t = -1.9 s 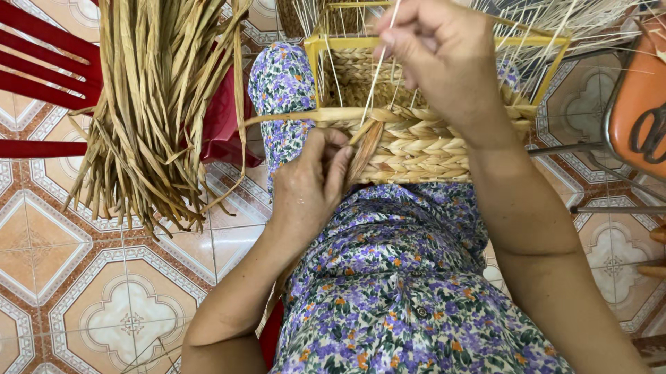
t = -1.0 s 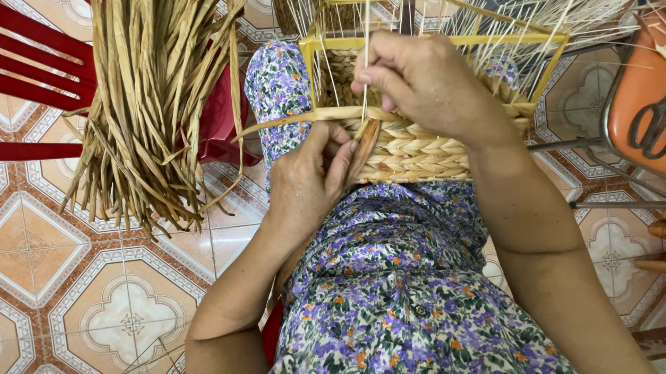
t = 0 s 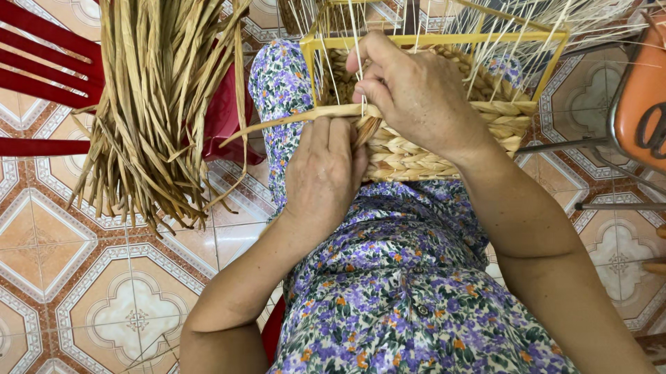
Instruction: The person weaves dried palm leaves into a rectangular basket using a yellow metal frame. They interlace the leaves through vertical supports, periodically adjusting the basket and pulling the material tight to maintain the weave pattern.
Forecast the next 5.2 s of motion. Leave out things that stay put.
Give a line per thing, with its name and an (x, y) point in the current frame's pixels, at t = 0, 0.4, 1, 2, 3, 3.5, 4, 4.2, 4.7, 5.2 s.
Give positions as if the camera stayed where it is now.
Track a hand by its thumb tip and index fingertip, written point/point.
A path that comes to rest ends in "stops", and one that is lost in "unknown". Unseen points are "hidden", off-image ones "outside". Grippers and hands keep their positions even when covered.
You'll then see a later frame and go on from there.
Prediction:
short pale dried leaf strand: (286, 119) (274, 127) (252, 134) (245, 118) (208, 157) (301, 81) (323, 56) (325, 57) (311, 74) (261, 106)
long brownish dried leaf strand: (364, 133) (259, 223) (236, 170) (310, 55) (197, 146) (199, 166) (285, 160) (290, 165) (285, 186) (285, 186)
left hand: (361, 146)/(348, 133) (355, 145)/(347, 117) (327, 138)/(332, 111) (342, 121)/(342, 121) (310, 138)/(308, 122) (314, 134)/(296, 117) (312, 99)/(325, 76) (315, 92)/(326, 82) (296, 98)/(299, 97) (163, 125)/(136, 107)
right hand: (360, 77)/(357, 65) (357, 80)/(353, 66) (371, 113)/(368, 89) (356, 103)/(356, 95) (383, 73)/(379, 74) (323, 108)/(326, 95) (338, 127)/(329, 102) (332, 123)/(326, 104) (527, 78)/(518, 74) (358, 122)/(358, 110)

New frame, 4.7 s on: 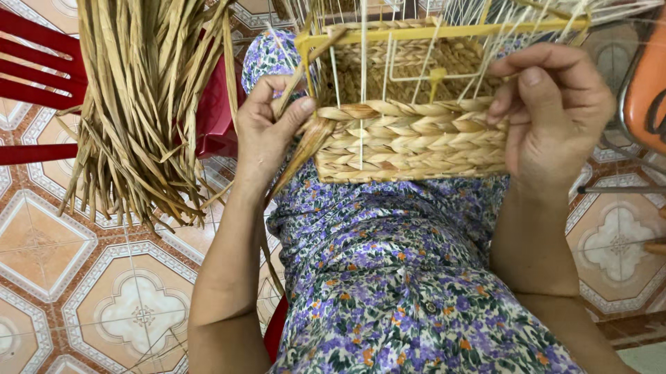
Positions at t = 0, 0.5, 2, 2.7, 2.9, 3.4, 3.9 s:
woven basket with yellow metal frame: (421, 102) (423, 106) (434, 91) (377, 93) (374, 84) (370, 81) (369, 75)
short pale dried leaf strand: (302, 68) (250, 104) (472, 136) (472, 136) (472, 136) (463, 117) (457, 153)
long brownish dried leaf strand: (279, 187) (279, 187) (279, 187) (279, 187) (380, 204) (391, 124) (328, 96)
left hand: (286, 95)/(289, 94) (146, 130)/(116, 112) (233, 35)/(234, 22) (263, 95)/(240, 71) (307, 89)/(304, 69) (475, 86)/(490, 79) (528, 97)/(540, 74)
right hand: (528, 68)/(519, 64) (351, 121)/(350, 108) (612, 32)/(637, 31) (511, 90)/(511, 73) (509, 91)/(517, 71) (510, 68)/(514, 66) (505, 66)/(499, 63)

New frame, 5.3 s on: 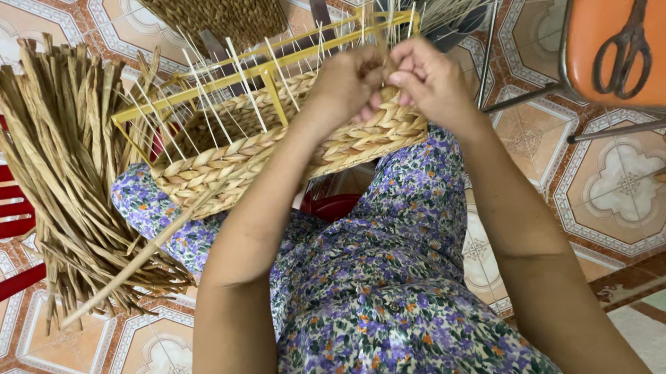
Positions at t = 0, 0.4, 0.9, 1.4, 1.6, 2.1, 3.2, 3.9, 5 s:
woven basket with yellow metal frame: (276, 119) (277, 116) (278, 115) (277, 116) (277, 116) (276, 117) (278, 115) (277, 116) (291, 115)
short pale dried leaf strand: (381, 47) hidden hidden hidden hidden hidden (356, 126) (330, 72) hidden
long brownish dried leaf strand: (187, 216) (207, 244) (203, 225) (223, 193) (233, 195) (165, 56) (174, 256) (157, 202) (325, 152)
left hand: (377, 72)/(383, 75) (352, 78)/(353, 80) (360, 112)/(369, 76) (347, 90)/(336, 91) (362, 102)/(350, 101) (351, 80)/(342, 83) (328, 118)/(312, 114) (325, 95)/(334, 86) (292, 134)/(282, 117)
right hand: (396, 67)/(394, 64) (388, 77)/(381, 77) (397, 58)/(396, 56) (369, 80)/(370, 84) (373, 77)/(370, 85) (370, 75)/(374, 77) (368, 68)/(372, 66) (351, 78)/(349, 81) (362, 81)/(364, 68)

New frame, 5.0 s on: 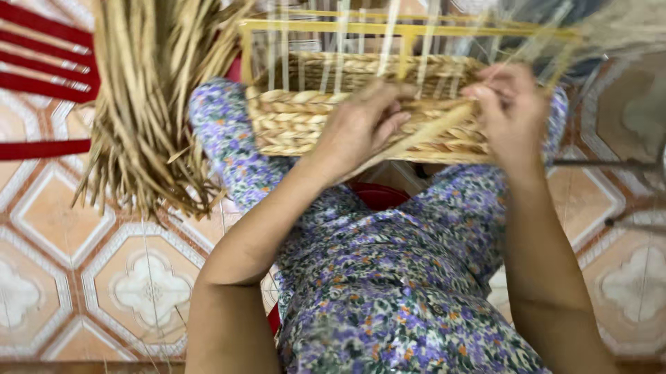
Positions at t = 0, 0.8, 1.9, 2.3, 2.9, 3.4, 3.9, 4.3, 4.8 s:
woven basket with yellow metal frame: (401, 96) (409, 98) (416, 97) (404, 94) (401, 93) (398, 92) (406, 88) (402, 91) (399, 92)
long brownish dried leaf strand: (406, 143) (370, 179) (304, 111) (287, 120) (291, 138) (289, 146) (278, 128) (427, 31) (416, 127)
long tan dried leaf strand: hidden hidden (454, 146) (478, 106) (474, 121) (415, 139) (352, 158) (298, 174) (293, 48)
left hand: (401, 114)/(399, 94) (145, 46)/(142, 48) (446, 159)/(456, 123) (484, 114)/(484, 99) (478, 106)/(476, 95) (470, 123)/(473, 90) (437, 113)/(436, 97) (464, 101)/(448, 102) (440, 87)/(429, 87)
right hand: (481, 89)/(489, 77) (538, 127)/(538, 127) (457, 143)/(460, 141) (506, 90)/(510, 77) (495, 122)/(502, 124) (489, 76)/(492, 83) (485, 94)/(483, 87) (470, 82)/(473, 89) (459, 88)/(452, 93)

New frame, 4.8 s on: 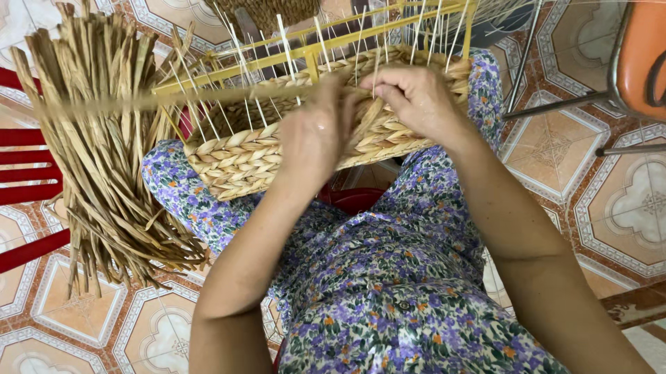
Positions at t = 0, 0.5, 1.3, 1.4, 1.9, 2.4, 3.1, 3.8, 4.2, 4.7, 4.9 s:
long brownish dried leaf strand: (364, 125) hidden hidden hidden (263, 93) (254, 150) (233, 157) (210, 165) (237, 159) (141, 131) (149, 49)
long tan dried leaf strand: (198, 97) (195, 97) (177, 130) (168, 130) (176, 158) (213, 245) hidden hidden (201, 183) (121, 143) (194, 35)
left hand: (352, 90)/(344, 92) (375, 113)/(357, 96) (351, 105)/(342, 99) (343, 97)/(328, 101) (351, 97)/(346, 99) (364, 97)/(362, 83) (341, 145)/(330, 121) (316, 99)/(309, 105) (330, 109)/(323, 109) (295, 84)/(284, 98) (308, 91)/(291, 83)
right hand: (379, 83)/(373, 89) (379, 76)/(383, 76) (376, 92)/(374, 81) (360, 105)/(362, 93) (371, 80)/(376, 79) (357, 83)/(352, 87) (365, 74)/(365, 67) (347, 91)/(348, 96) (347, 91)/(350, 97) (344, 91)/(347, 92) (350, 78)/(354, 82)

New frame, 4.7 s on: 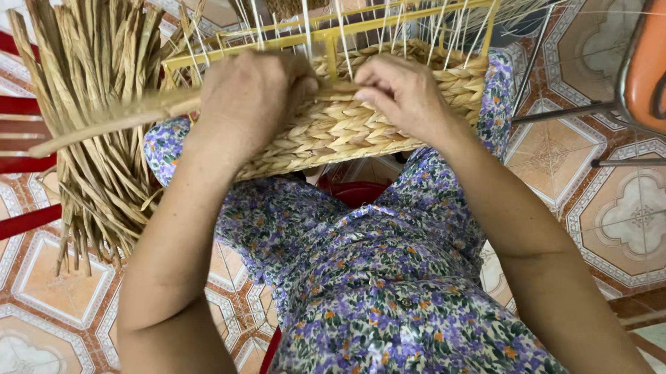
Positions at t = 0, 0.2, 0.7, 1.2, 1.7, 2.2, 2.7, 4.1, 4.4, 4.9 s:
long brownish dried leaf strand: (156, 109) (176, 22) (296, 202) (308, 183) (288, 135) (266, 86) (315, 157) (261, 230) (255, 228) (255, 228)
long tan dried leaf strand: (135, 119) (223, 11) (352, 31) (205, 211) (212, 115) (208, 92) (308, 41) (408, 27) (356, 52) (317, 68)
left hand: (315, 72)/(302, 86) (334, 77)/(317, 69) (366, 75)/(363, 87) (294, 117)/(295, 107) (320, 135)/(330, 78) (328, 132)/(303, 136) (324, 88)/(307, 61) (319, 83)/(322, 77) (267, 91)/(281, 94) (246, 102)/(260, 101)
right hand: (359, 85)/(363, 86) (367, 72)/(370, 76) (373, 67)/(369, 69) (360, 70)/(363, 73) (373, 66)/(367, 65) (349, 74)/(356, 75) (362, 70)/(360, 66) (356, 78)/(354, 76) (466, 67)/(460, 64) (479, 77)/(494, 50)

